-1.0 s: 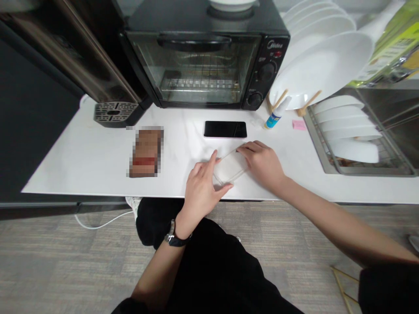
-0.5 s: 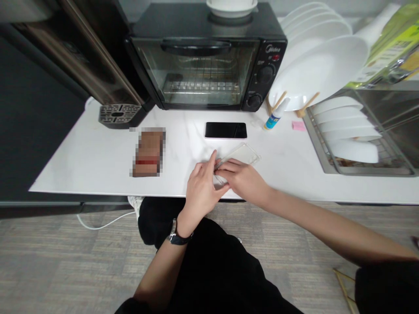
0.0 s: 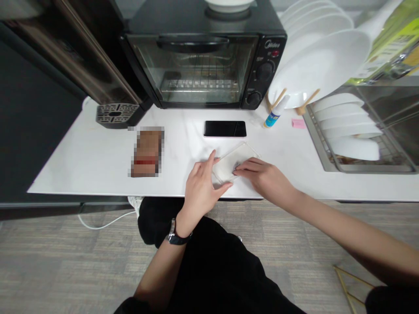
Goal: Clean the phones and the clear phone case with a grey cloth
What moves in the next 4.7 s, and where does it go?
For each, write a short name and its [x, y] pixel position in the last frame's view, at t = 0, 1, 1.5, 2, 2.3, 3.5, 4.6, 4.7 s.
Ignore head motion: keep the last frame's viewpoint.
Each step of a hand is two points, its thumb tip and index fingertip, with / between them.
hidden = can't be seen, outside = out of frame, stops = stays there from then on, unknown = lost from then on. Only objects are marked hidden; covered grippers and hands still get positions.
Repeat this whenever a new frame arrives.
small grey cloth: [236, 168] [235, 150] [216, 170] [237, 164] [247, 161] [218, 176] [241, 148] [238, 150]
right hand: [245, 173]/[233, 177] [243, 153]/[233, 152] [221, 176]/[213, 176] unknown

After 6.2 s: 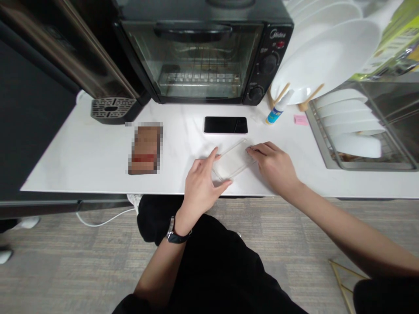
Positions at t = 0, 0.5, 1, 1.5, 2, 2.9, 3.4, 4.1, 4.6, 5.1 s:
small grey cloth: [248, 151] [235, 150] [217, 172] [246, 159] [241, 146] [229, 172] [247, 149] [218, 161] [227, 172] [244, 146]
right hand: [258, 155]/[245, 152] [243, 152]/[231, 151] [224, 178]/[218, 184] [257, 162]/[241, 163] [251, 148]/[240, 147] [237, 177]/[228, 181] [255, 154]/[243, 151] [224, 167]/[216, 165] [236, 177]/[227, 181] [253, 152]/[242, 149]

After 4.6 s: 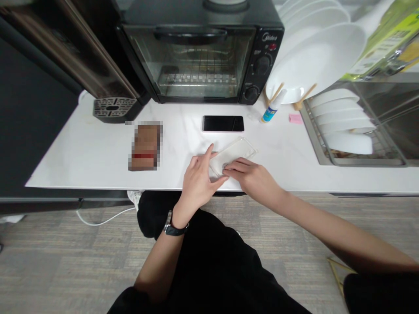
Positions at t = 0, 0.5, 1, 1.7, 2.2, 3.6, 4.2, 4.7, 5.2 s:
small grey cloth: [225, 168] [241, 144] [215, 158] [246, 151] [216, 156] [214, 168] [222, 171] [242, 159] [225, 168]
right hand: [233, 173]/[225, 176] [249, 149]/[239, 146] [221, 165]/[214, 163] [253, 156]/[240, 155] [223, 162]/[217, 161] [219, 167]/[209, 160] [234, 173]/[220, 174] [254, 164]/[239, 164] [236, 177]/[220, 176]

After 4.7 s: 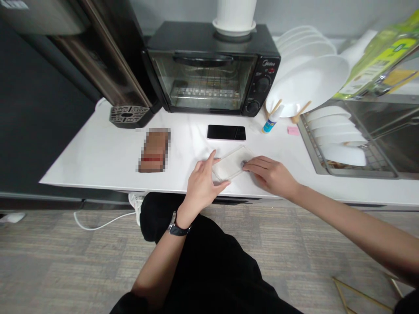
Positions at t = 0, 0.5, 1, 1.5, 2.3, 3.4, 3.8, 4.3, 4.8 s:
small grey cloth: [244, 165] [227, 173] [246, 162] [243, 153] [218, 162] [230, 159] [234, 156] [219, 173] [226, 172]
left hand: [225, 181]/[216, 149] [225, 181]/[217, 150] [226, 182]/[217, 150] [225, 182]/[219, 149] [225, 182]/[218, 149] [224, 182]/[218, 150] [225, 182]/[218, 150] [223, 181]/[217, 149] [224, 180]/[218, 160]
right hand: [254, 170]/[241, 170] [237, 181]/[222, 180] [257, 171]/[242, 166] [250, 161]/[239, 155] [227, 172]/[218, 168] [235, 168]/[226, 165] [238, 163]/[229, 160] [225, 181]/[218, 183] [235, 172]/[222, 176]

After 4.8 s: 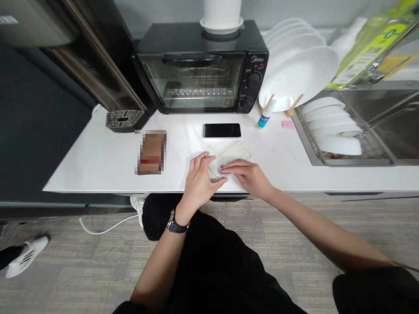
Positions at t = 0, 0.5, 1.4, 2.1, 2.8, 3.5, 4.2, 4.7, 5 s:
small grey cloth: [223, 169] [231, 159] [245, 141] [215, 162] [246, 138] [215, 162] [248, 138] [235, 147] [216, 163]
left hand: [222, 178]/[215, 158] [219, 161]/[220, 149] [222, 164]/[226, 160] [218, 163]/[220, 171] [220, 164]/[226, 160] [218, 163]/[218, 173] [219, 165]/[225, 160] [219, 165]/[225, 160] [219, 163]/[218, 172]
right hand: [231, 169]/[219, 173] [238, 161]/[229, 160] [254, 149]/[238, 144] [225, 172]/[208, 167] [254, 146]/[240, 140] [224, 172]/[210, 163] [255, 146]/[242, 142] [245, 155]/[229, 149] [226, 172]/[210, 167]

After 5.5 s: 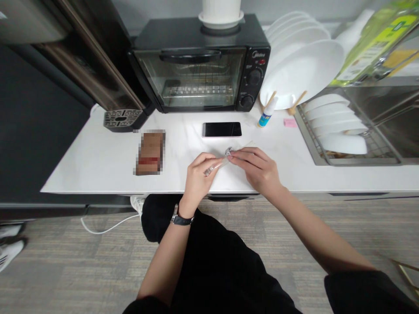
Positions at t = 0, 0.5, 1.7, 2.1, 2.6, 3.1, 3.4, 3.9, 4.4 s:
small grey cloth: [229, 153] [250, 138] [228, 152] [247, 140] [244, 142] [214, 162] [219, 159] [246, 139] [233, 147]
left hand: [222, 163]/[226, 160] [221, 164]/[226, 161] [219, 165]/[226, 164] [219, 166]/[227, 161] [219, 167]/[227, 161] [219, 163]/[220, 174] [220, 165]/[222, 171] [218, 166]/[227, 161] [219, 166]/[226, 161]
right hand: [240, 162]/[224, 157] [259, 146]/[245, 142] [237, 164]/[227, 154] [257, 148]/[242, 140] [252, 152]/[238, 142] [224, 174]/[212, 162] [229, 170]/[218, 160] [255, 147]/[241, 138] [241, 158]/[228, 146]

